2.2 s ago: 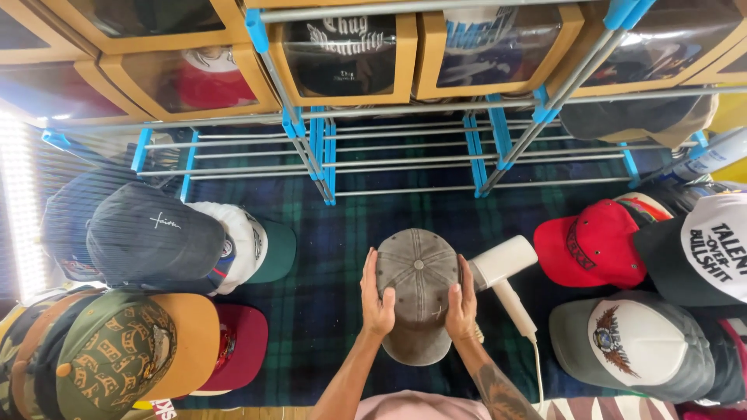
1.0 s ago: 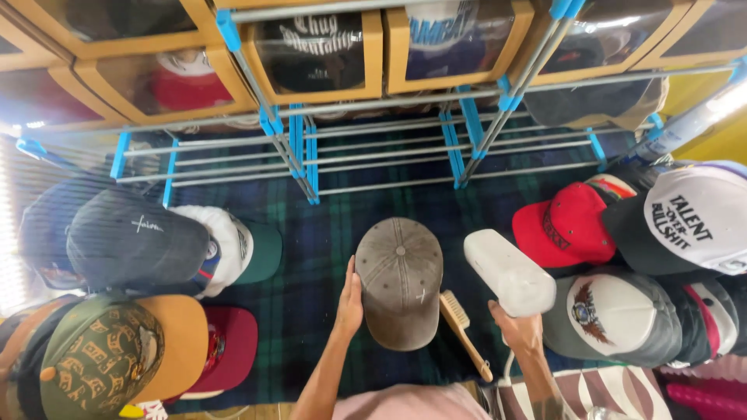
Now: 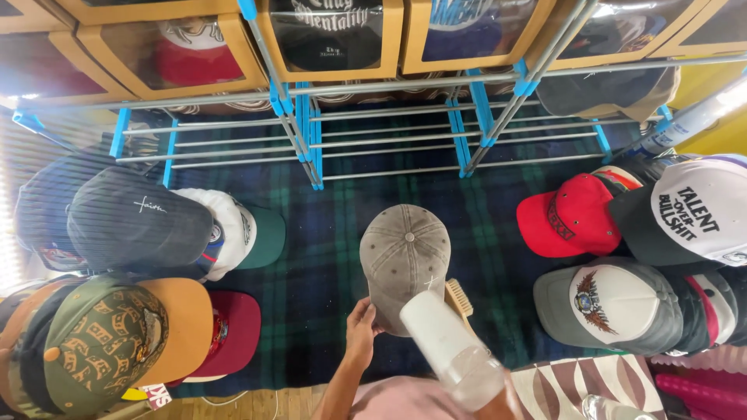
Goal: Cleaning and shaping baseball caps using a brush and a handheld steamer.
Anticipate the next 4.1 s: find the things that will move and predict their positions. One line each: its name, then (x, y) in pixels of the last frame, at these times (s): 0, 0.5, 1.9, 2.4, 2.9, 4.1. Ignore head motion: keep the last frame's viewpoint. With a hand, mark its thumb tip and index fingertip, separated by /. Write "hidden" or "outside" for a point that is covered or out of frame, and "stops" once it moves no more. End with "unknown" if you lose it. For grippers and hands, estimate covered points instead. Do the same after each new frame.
white handheld steamer: (453, 350) (460, 356) (502, 297) (551, 284) (485, 245) (483, 239)
wooden cleaning brush: (460, 303) (460, 303) (460, 303) (460, 303) (460, 303) (453, 279)
left hand: (372, 306)/(380, 300) (371, 302)/(379, 298) (368, 292)/(378, 292) (366, 293)/(378, 295) (366, 296)/(377, 296) (370, 289)/(375, 299)
right hand: (481, 349)/(484, 339) (472, 375)/(482, 354) (503, 343)/(501, 344) (523, 321)/(520, 321) (485, 271)/(500, 273) (452, 306)/(462, 319)

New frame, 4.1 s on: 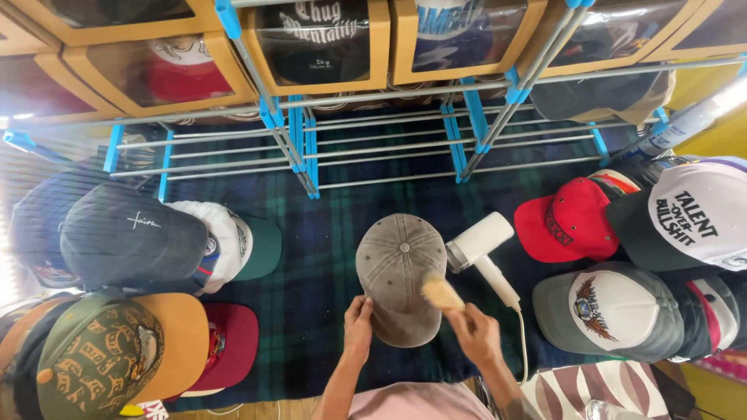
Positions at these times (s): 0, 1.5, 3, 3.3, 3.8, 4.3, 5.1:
wooden cleaning brush: (446, 299) (479, 292) (483, 309) (498, 314) (503, 314) (465, 313) (320, 266)
right hand: (450, 315)/(461, 329) (473, 300)/(453, 325) (480, 311)/(493, 325) (478, 314)/(487, 321) (489, 318)/(497, 320) (463, 317)/(469, 317) (392, 266)/(404, 256)

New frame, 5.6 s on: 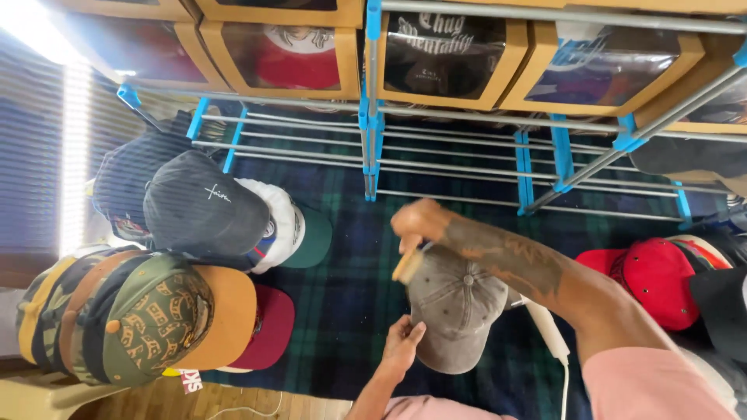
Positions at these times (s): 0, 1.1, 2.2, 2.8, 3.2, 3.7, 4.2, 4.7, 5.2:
wooden cleaning brush: (409, 264) (526, 255) (522, 318) (521, 301) (529, 342) (471, 356) (420, 363) (491, 362) (490, 374)
left hand: (424, 322)/(419, 332) (422, 324)/(416, 335) (423, 324)/(414, 337) (424, 324)/(420, 334) (422, 324)/(415, 336) (422, 325)/(415, 335) (377, 316)/(415, 326) (417, 329)/(413, 338) (418, 328)/(412, 339)
right hand: (403, 256)/(420, 240) (537, 270)/(533, 275) (527, 336)/(504, 350) (539, 328)/(516, 340) (527, 366)/(519, 375) (487, 380)/(495, 374) (438, 378)/(442, 376) (500, 384)/(495, 382) (500, 388)/(481, 401)

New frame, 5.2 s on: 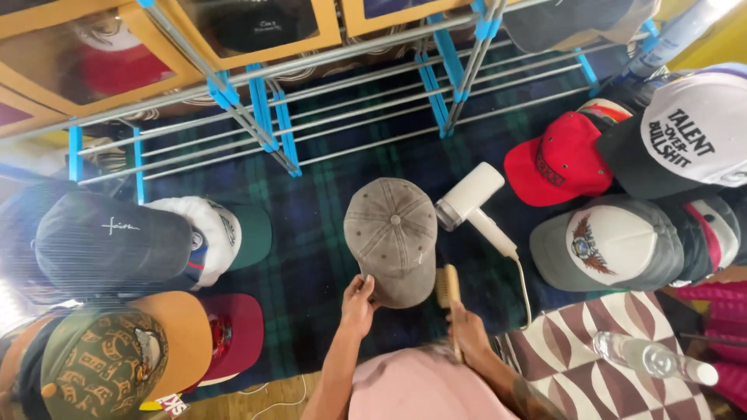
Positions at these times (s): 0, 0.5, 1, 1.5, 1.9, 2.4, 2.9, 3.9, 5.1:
wooden cleaning brush: (449, 293) (351, 286) (395, 293) (449, 282) (452, 278) (443, 287) (335, 255) (389, 257) (447, 236)
left hand: (372, 277)/(370, 288) (339, 281)/(362, 274) (372, 284)/(377, 280) (370, 286)/(374, 283) (367, 282)/(370, 281) (367, 277)/(368, 280) (368, 278)/(374, 279) (369, 266)/(364, 269) (364, 263)/(362, 268)
right hand: (460, 302)/(449, 318) (372, 302)/(382, 300) (412, 297)/(423, 298) (465, 286)/(473, 286) (465, 279)/(475, 278) (465, 300)/(456, 296) (360, 281)/(371, 284) (406, 252)/(428, 240) (460, 233)/(465, 259)

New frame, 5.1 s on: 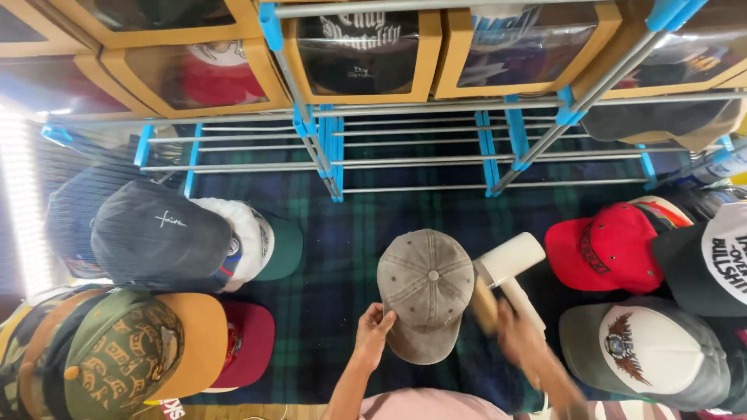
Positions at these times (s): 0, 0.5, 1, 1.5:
wooden cleaning brush: (486, 306) (458, 228) (487, 339) (500, 350)
left hand: (394, 312)/(390, 316) (396, 316)/(392, 319) (384, 299)/(376, 282) (440, 282)/(434, 272)
right hand: (499, 305)/(500, 333) (456, 231)/(486, 244) (485, 353)/(499, 356) (446, 339)/(442, 336)

